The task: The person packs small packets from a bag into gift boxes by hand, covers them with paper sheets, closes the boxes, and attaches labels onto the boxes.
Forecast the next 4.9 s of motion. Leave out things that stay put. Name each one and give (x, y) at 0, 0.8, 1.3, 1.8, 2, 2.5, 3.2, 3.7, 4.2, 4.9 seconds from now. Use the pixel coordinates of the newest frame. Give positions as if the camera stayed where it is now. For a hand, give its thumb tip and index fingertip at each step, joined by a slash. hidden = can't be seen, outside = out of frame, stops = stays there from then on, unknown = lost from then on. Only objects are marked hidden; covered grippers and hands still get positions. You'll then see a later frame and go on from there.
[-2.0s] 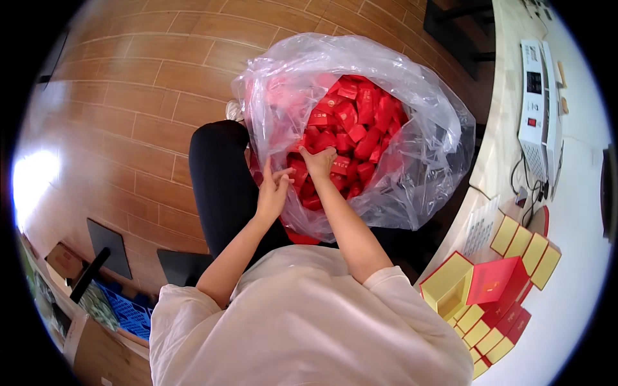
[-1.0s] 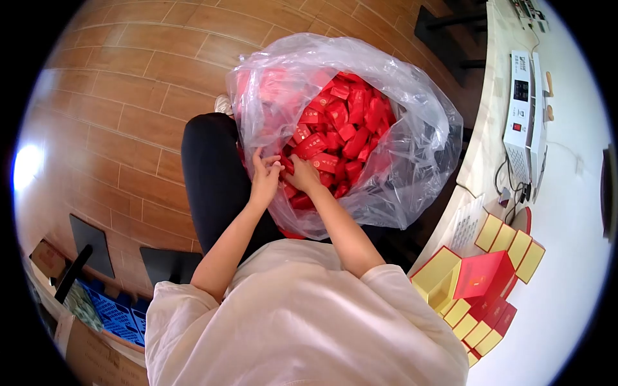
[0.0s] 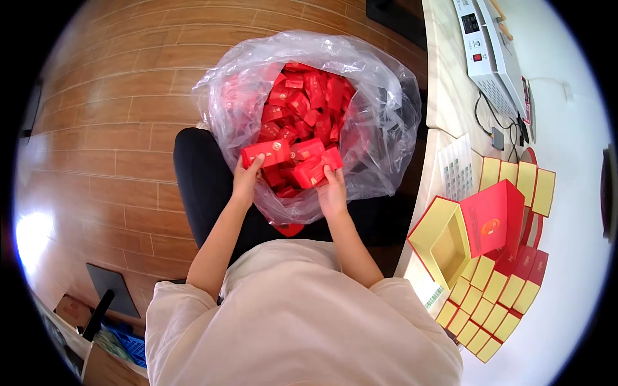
bunch of red packets: (288, 160) (270, 179) (272, 173) (272, 173) (271, 174) (263, 166) (282, 179) (304, 221) (300, 244) (463, 251)
left hand: (263, 155)/(261, 152) (265, 160)/(269, 160) (275, 163)/(264, 160) (261, 152)/(282, 165) (265, 153)/(275, 161) (265, 149)/(254, 149) (284, 172)/(264, 151) (320, 222)/(302, 180) (304, 238)/(294, 212) (476, 242)/(474, 220)
right hand: (327, 166)/(330, 155) (277, 177)/(280, 163) (283, 175)/(286, 172) (283, 183)/(282, 179) (290, 169)/(286, 169) (292, 138)/(307, 139) (303, 188)/(292, 195) (315, 211)/(318, 193) (314, 236)/(311, 214) (477, 240)/(474, 225)

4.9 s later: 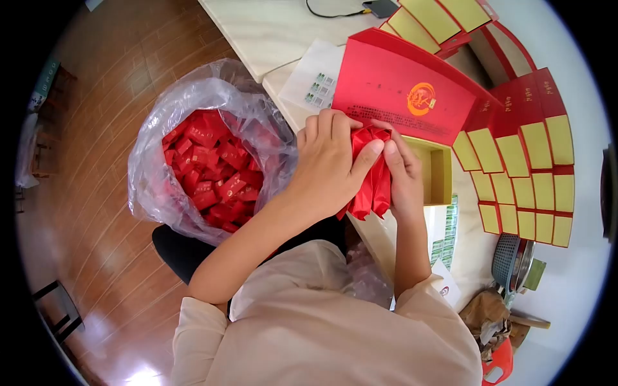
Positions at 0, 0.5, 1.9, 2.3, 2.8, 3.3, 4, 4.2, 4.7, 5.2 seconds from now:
bunch of red packets: (369, 174) (355, 179) (347, 171) stops
bunch of red packets: hidden hidden hidden hidden hidden (209, 208) (218, 219) (221, 225) (227, 226) (213, 229)
left hand: (379, 147)/(355, 123) (356, 143)/(345, 128) (212, 229)/(210, 224) (212, 217)/(214, 212) (211, 213)/(212, 210) (206, 211)/(207, 210) (187, 211)/(210, 205) (207, 215)/(228, 212) (215, 214)/(211, 215) (202, 212)/(202, 212)
right hand: (387, 140)/(373, 125) (365, 144)/(365, 124) (214, 183)/(214, 170) (193, 138)/(208, 101) (205, 184)/(195, 160) (212, 209)/(204, 188) (215, 204)/(214, 198) (219, 212)/(216, 198) (220, 210)/(226, 210) (248, 204)/(233, 180)

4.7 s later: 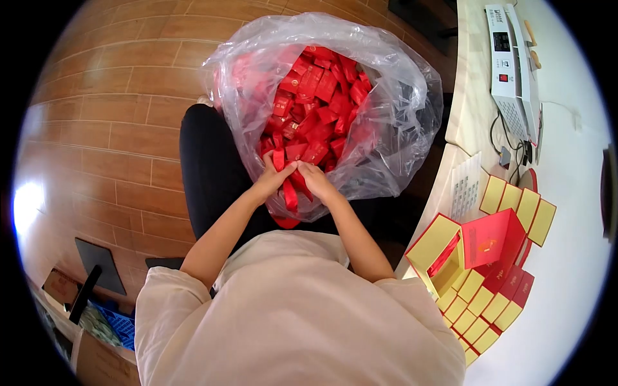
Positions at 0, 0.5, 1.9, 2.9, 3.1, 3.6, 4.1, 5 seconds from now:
bunch of red packets: (290, 179) (277, 170) (441, 285) (439, 270) (445, 269) (447, 263) stops
left hand: (296, 163)/(274, 151) (287, 149)/(273, 142) (447, 281)/(461, 254) (461, 256)/(472, 251) (464, 259)/(478, 253) (422, 291)/(438, 243) (287, 180)/(289, 158) (274, 139)/(280, 143)
right hand: (299, 162)/(294, 162) (309, 172)/(317, 142) (451, 281)/(464, 257) (455, 261)/(469, 252) (458, 263)/(469, 257) (453, 258)/(462, 250) (320, 141)/(325, 135) (312, 114)/(312, 116)

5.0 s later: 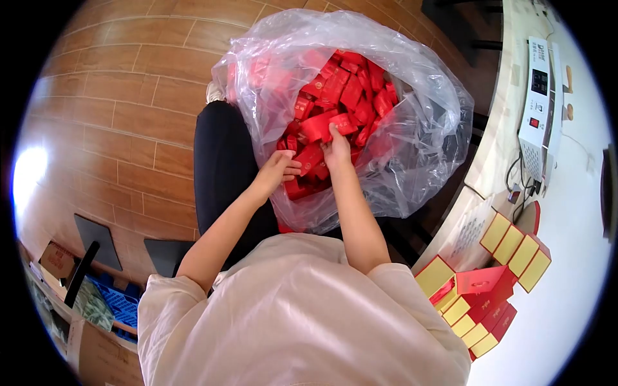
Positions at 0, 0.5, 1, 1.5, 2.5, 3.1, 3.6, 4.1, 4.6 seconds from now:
bunch of red packets: (328, 126) (301, 184) (302, 176) (300, 171) (280, 162) (280, 154) (279, 154) (282, 159) (316, 189)
left hand: (290, 152)/(295, 153) (289, 149)/(298, 151) (314, 175)/(301, 149) (312, 189)/(298, 145) (294, 154)/(278, 139) (295, 149)/(278, 139) (292, 150)/(281, 139) (287, 151)/(284, 139) (335, 200)/(322, 169)
right hand: (332, 123)/(331, 123) (316, 187)/(314, 180) (316, 169)/(322, 149) (302, 169)/(306, 153) (319, 162)/(324, 148) (289, 150)/(304, 139) (295, 172)/(312, 160) (304, 163)/(307, 159) (337, 181)/(336, 178)

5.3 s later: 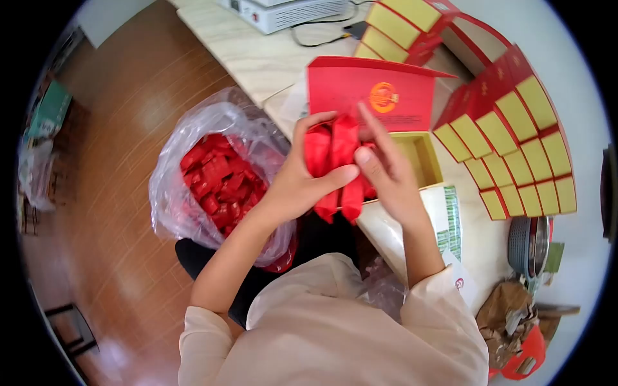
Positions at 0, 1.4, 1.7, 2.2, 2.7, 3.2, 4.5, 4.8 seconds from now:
bunch of red packets: (335, 166) (395, 174) (391, 160) stops
left hand: (356, 170)/(330, 115) (398, 146)/(394, 125) (269, 161)/(270, 154) (201, 244)/(202, 240) (221, 228)/(213, 231) (216, 228)/(212, 233) (209, 230)/(211, 235) (210, 227)/(211, 235)
right hand: (355, 153)/(364, 108) (402, 152)/(407, 129) (387, 181)/(378, 172) (239, 232)/(235, 219) (225, 241)/(223, 232) (257, 228)/(250, 217) (238, 237)/(239, 224) (237, 222)/(230, 215)

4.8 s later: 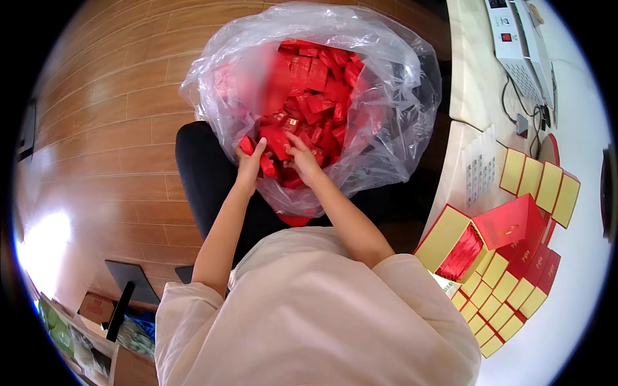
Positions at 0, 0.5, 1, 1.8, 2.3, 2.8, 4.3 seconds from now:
bunch of red packets: (258, 156) (265, 159) (260, 154) (305, 202) (490, 342) (496, 294) (473, 305)
left hand: (264, 139)/(249, 139) (272, 146)/(265, 140) (269, 142)/(253, 138) (314, 189)/(292, 141) (467, 306)/(497, 254) (497, 282)/(508, 259) (187, 208)/(183, 202)
right hand: (290, 150)/(286, 134) (291, 160)/(286, 160) (304, 159)/(313, 137) (324, 161)/(314, 156) (481, 300)/(508, 274) (507, 280)/(508, 264) (360, 197)/(360, 180)

